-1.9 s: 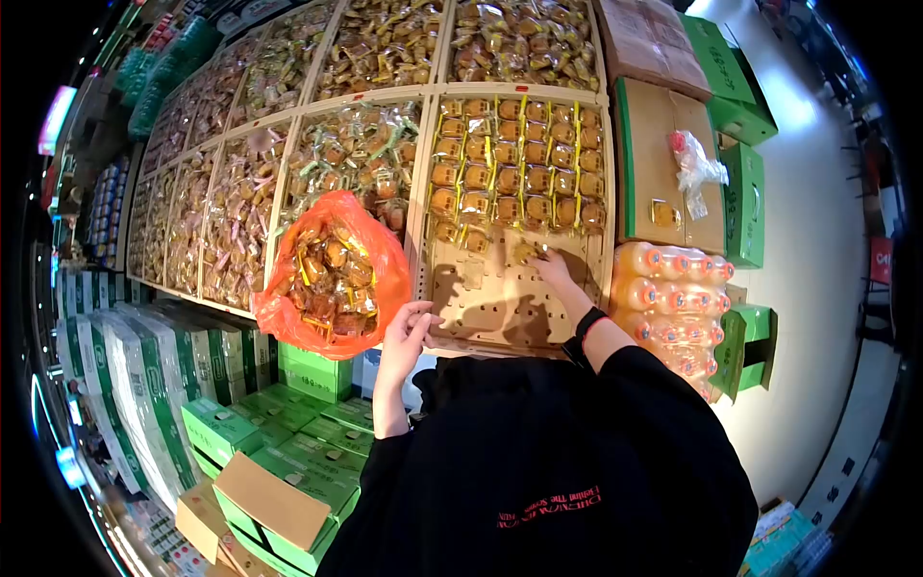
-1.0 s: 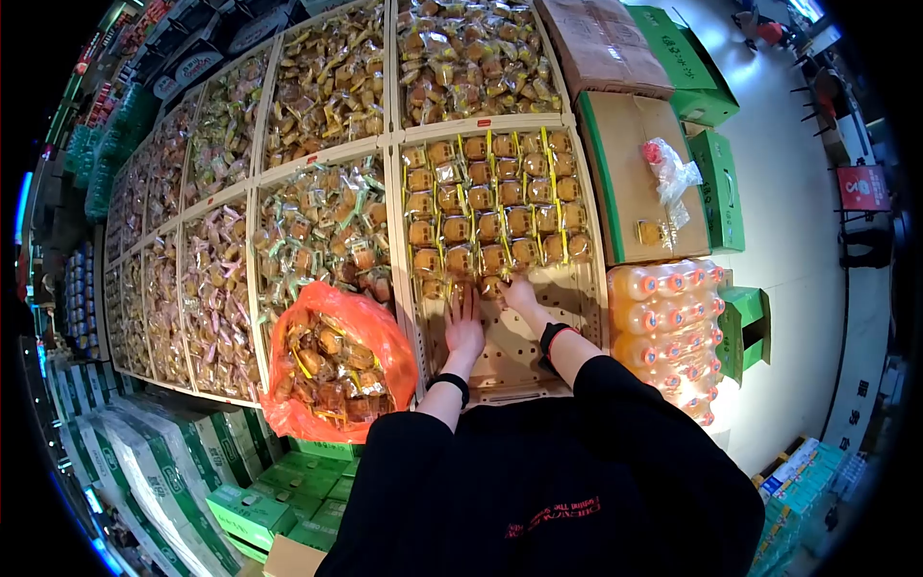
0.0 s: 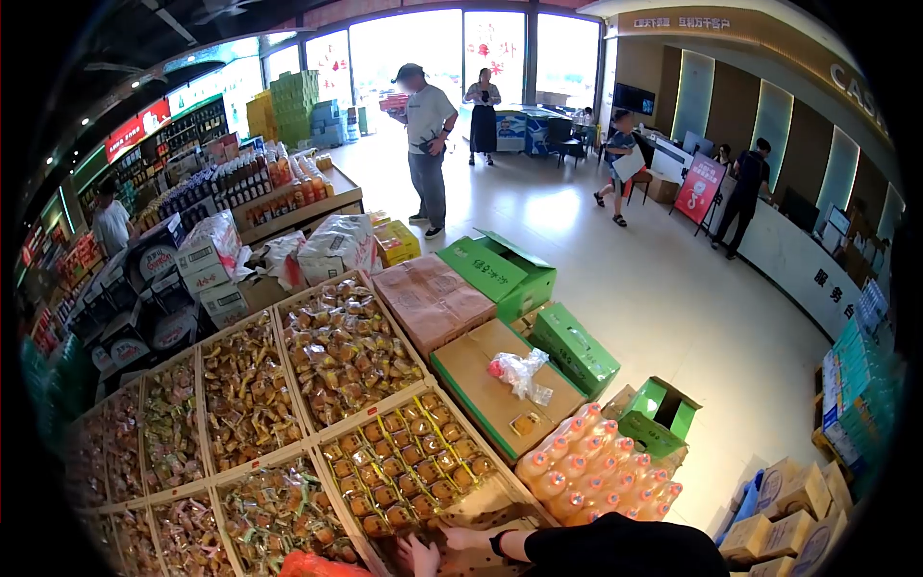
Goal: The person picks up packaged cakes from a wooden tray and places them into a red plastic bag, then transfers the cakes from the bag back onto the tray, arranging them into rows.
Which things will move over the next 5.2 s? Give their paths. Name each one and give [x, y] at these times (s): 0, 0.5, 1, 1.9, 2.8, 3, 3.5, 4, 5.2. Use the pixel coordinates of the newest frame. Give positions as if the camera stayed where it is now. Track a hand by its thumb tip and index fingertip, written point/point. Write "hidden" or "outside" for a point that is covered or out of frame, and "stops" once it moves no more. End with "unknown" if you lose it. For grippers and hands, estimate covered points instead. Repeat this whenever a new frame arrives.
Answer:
wrapped cake with yellow trim: hidden hidden hidden outside [454, 568] [473, 576] [454, 531] [457, 512] [458, 510]
left hand: [433, 540]/[414, 532] outside outside outside outside outside outside outside outside
right hand: [446, 542]/[437, 533] [449, 516]/[441, 496] [455, 515]/[444, 497] [459, 573]/[435, 563] [465, 570]/[461, 558] [472, 575]/[456, 564] [460, 530]/[460, 529] [460, 511]/[463, 506] [435, 575]/[435, 576]

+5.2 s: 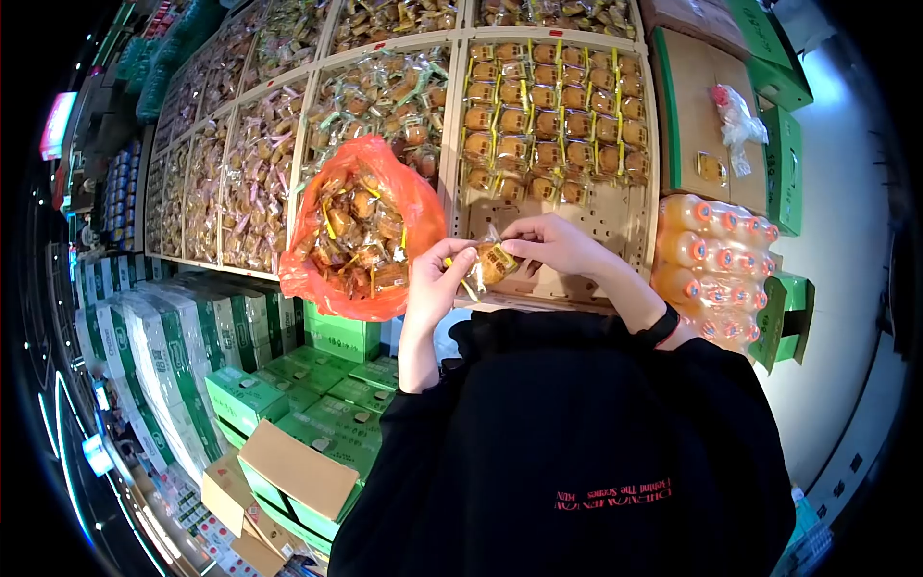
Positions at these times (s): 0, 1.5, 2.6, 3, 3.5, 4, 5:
wrapped cake with yellow trim: [495, 263] [606, 201] stops
wrapped cake with yellow trim: hidden hidden hidden [386, 218] [394, 227] [537, 234] [622, 199]
left hand: [468, 246]/[474, 238] [467, 247]/[465, 232] [391, 260]/[375, 244] [408, 226]/[375, 207] [370, 235]/[373, 213] [499, 234]/[496, 219] [544, 240]/[542, 223]
right hand: [505, 241]/[503, 242] [609, 194]/[617, 203] [624, 170]/[626, 167] [623, 163]/[622, 158] [583, 170]/[578, 164] [534, 233]/[530, 223] [612, 195]/[624, 195]

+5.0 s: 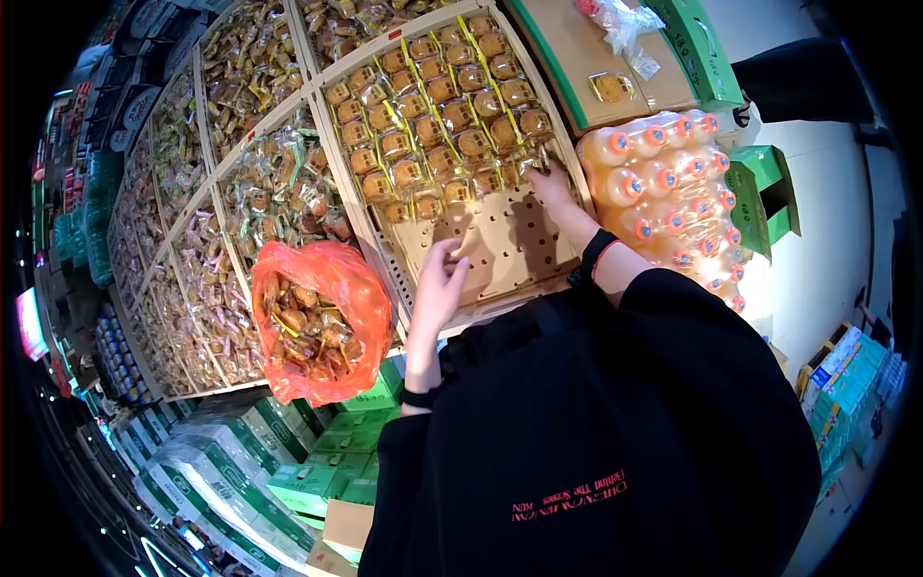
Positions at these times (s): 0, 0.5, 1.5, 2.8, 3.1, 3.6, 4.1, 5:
left hand: [466, 256]/[459, 239] [522, 209]/[520, 180] [509, 205]/[507, 167] [469, 233]/[462, 196] [457, 241]/[440, 208] [439, 222]/[429, 209] [440, 235]/[429, 209] [444, 240]/[427, 213]
right hand: [526, 163]/[539, 155] [533, 165]/[541, 162] [540, 171]/[550, 167] [490, 207]/[488, 205] [465, 220]/[459, 215] [478, 210]/[475, 209] [470, 228]/[469, 228] [506, 208]/[507, 193]

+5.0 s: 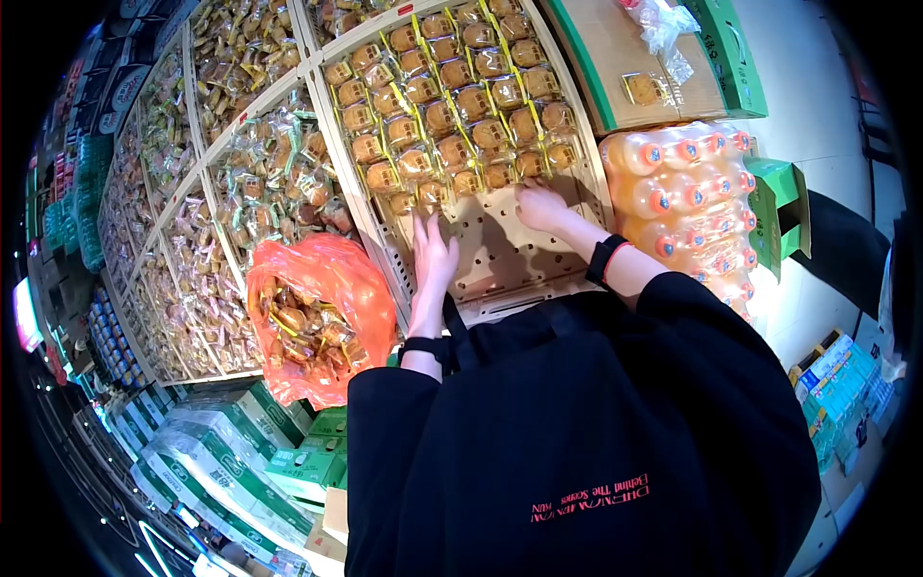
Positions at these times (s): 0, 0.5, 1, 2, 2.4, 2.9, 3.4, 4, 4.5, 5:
wrapped cake with yellow trim: hidden hidden [288, 322] [448, 297] [454, 267] [435, 208] [413, 206] [395, 205] stops
left hand: [452, 236]/[435, 207] [429, 303]/[433, 286] [306, 317]/[276, 319] [415, 295]/[414, 300] [429, 271]/[417, 254] [422, 222]/[416, 217] [442, 231]/[432, 218] [423, 231]/[410, 208] [436, 217]/[423, 191] [443, 221]/[430, 184]
right hand: [519, 205]/[521, 188] [522, 198]/[526, 194] [506, 212]/[507, 205] [451, 294]/[442, 275] [455, 273]/[455, 257] [435, 220]/[442, 222] [429, 206]/[424, 209] [459, 195]/[454, 201] [478, 200]/[475, 205] [479, 204]/[474, 210]

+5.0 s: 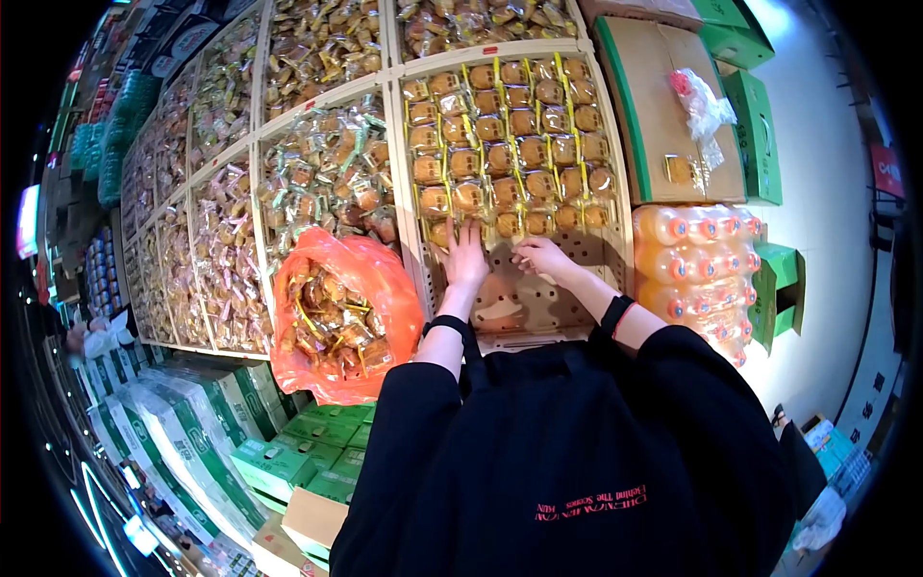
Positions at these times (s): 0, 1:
left hand: [480, 253]/[476, 217] [469, 268]/[456, 248]

